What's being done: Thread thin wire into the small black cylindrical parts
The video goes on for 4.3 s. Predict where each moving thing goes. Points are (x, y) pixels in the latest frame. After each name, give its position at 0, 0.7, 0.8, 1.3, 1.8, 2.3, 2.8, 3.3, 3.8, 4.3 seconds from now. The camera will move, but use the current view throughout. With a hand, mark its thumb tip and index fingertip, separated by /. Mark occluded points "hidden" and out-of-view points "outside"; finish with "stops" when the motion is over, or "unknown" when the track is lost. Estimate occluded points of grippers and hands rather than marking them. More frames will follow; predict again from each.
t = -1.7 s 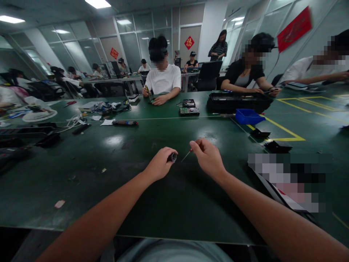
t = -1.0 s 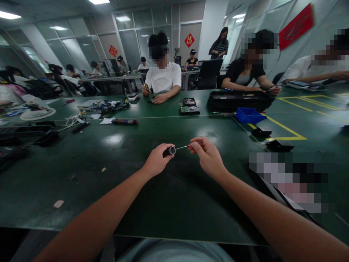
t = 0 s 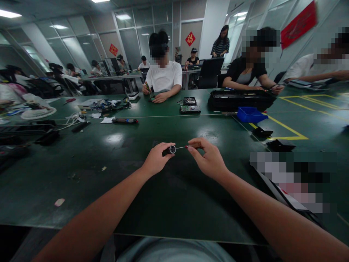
black cylindrical part with silver rim: (170, 150) (170, 150) (170, 150) (170, 151) (170, 150) (172, 150) (172, 152) (168, 147) (160, 145) (168, 155)
left hand: (172, 154)/(176, 145) (173, 155)/(176, 145) (173, 155)/(176, 145) (173, 155)/(176, 145) (173, 154)/(175, 144) (174, 154)/(177, 144) (174, 157)/(177, 146) (172, 152)/(172, 142) (168, 144)/(166, 143) (173, 157)/(174, 152)
right hand: (189, 148)/(188, 145) (192, 143)/(186, 144) (191, 144)/(186, 143) (190, 146)/(185, 145) (192, 142)/(190, 143) (201, 135)/(198, 140) (196, 140)/(193, 143) (195, 141)/(194, 144) stops

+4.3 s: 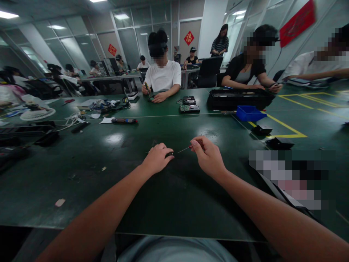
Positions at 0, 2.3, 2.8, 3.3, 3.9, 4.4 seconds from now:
black cylindrical part with silver rim: hidden hidden hidden hidden (105, 136) (167, 145)

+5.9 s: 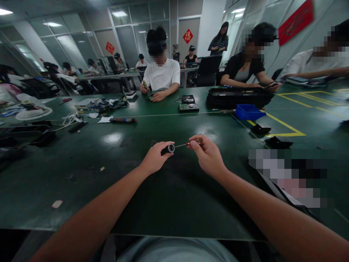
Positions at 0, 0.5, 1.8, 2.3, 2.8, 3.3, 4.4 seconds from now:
right hand: (191, 141)/(189, 141) (191, 141)/(189, 142) (192, 143)/(187, 147) (194, 137)/(191, 140) (195, 136)/(193, 139) (189, 141)/(193, 148) (191, 142)/(186, 143)

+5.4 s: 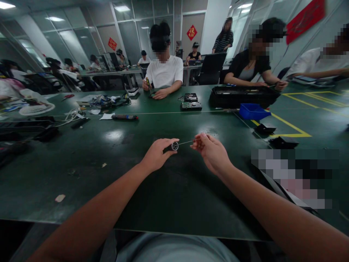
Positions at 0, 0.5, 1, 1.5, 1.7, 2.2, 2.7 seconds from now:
right hand: (200, 132)/(196, 138) (200, 133)/(197, 138) (194, 137)/(195, 145) (196, 138)/(191, 141) (196, 140)/(190, 142) (203, 131)/(198, 136) (204, 132)/(200, 137)

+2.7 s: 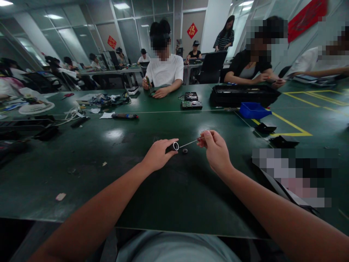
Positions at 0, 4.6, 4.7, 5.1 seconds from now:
black cylindrical part with silver rim: hidden (53, 149) (66, 147) (119, 136)
left hand: (176, 151)/(178, 140) (49, 149)/(49, 144) unknown
right hand: (205, 131)/(200, 136) (197, 135)/(194, 142) stops

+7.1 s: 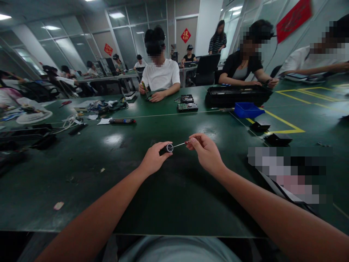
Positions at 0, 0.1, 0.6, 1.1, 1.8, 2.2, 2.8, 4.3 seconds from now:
right hand: (191, 138)/(189, 139) (191, 138)/(189, 139) (189, 139)/(190, 144) (185, 144)/(193, 151) (187, 143)/(184, 142) (190, 141)/(189, 140) (196, 133)/(195, 137) (192, 139)/(187, 142)

